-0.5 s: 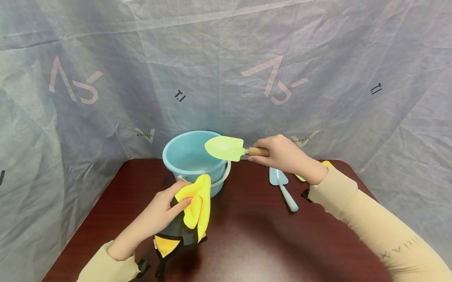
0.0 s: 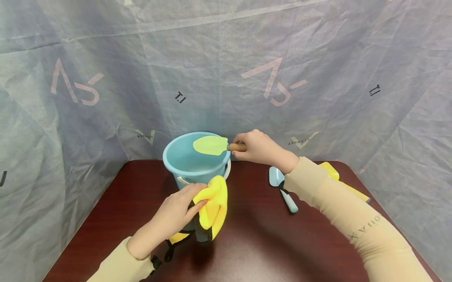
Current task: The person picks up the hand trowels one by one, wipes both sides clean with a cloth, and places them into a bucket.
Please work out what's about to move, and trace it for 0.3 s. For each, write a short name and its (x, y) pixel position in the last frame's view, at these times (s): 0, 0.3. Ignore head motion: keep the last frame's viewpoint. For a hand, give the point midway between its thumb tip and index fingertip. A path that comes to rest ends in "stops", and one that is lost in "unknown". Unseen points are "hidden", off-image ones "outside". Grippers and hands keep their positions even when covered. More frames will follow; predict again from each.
light green trowel with wooden handle: (220, 146) (210, 148)
yellow and grey cloth: (210, 208) (219, 209)
right hand: (235, 151) (226, 153)

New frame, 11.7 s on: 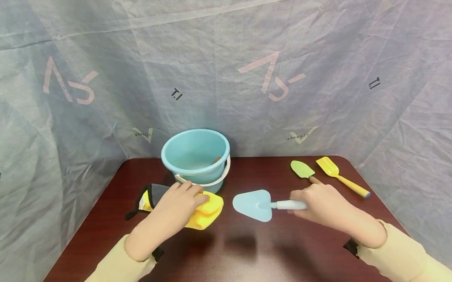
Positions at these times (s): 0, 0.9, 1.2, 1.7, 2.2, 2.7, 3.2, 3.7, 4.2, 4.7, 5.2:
yellow and grey cloth: (198, 210) (211, 184) (223, 183) (227, 194) (226, 200) (226, 203) (222, 203) (215, 202) (206, 199) (195, 199) (182, 192)
light blue trowel: (269, 205) (266, 205) (261, 204) (257, 204) (257, 207) (256, 208) (259, 209) (262, 209) (265, 210) (266, 207) (268, 204)
left hand: (198, 203) (209, 179) (223, 180) (238, 197) (241, 206) (239, 210) (232, 207) (223, 204) (212, 200) (196, 200) (180, 190)
right hand: (296, 210) (292, 210) (288, 207) (284, 206) (281, 208) (281, 211) (282, 212) (286, 212) (288, 214) (292, 212) (293, 212)

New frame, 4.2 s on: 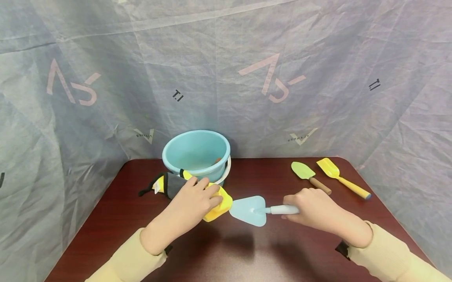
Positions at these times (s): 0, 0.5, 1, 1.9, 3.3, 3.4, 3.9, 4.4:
yellow and grey cloth: (207, 200) (195, 199) (183, 193) (218, 175) (231, 191) (229, 192) (225, 197) (219, 197)
light blue trowel: (265, 211) (266, 207) (268, 205) (262, 205) stops
left hand: (213, 201) (197, 201) (180, 190) (218, 173) (248, 199) (247, 200) (239, 203) (231, 204)
right hand: (288, 215) (292, 213) (293, 212) (286, 211) stops

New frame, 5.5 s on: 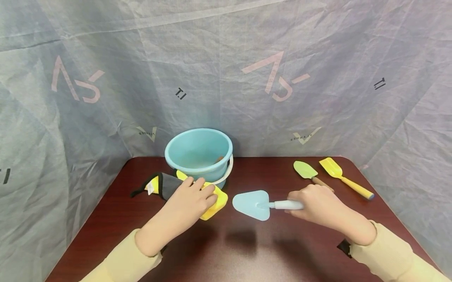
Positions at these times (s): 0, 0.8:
yellow and grey cloth: (203, 197) (207, 209)
light blue trowel: (268, 205) (271, 195)

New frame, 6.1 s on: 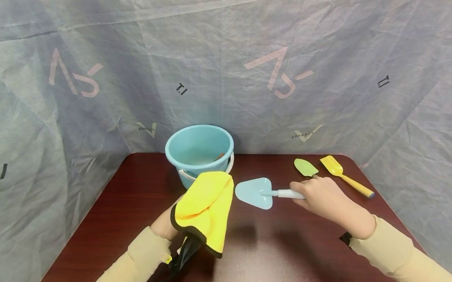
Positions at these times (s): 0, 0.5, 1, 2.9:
light blue trowel: (270, 193) (272, 191) (269, 186) (255, 189)
right hand: (301, 195) (302, 193) (299, 192) (285, 192)

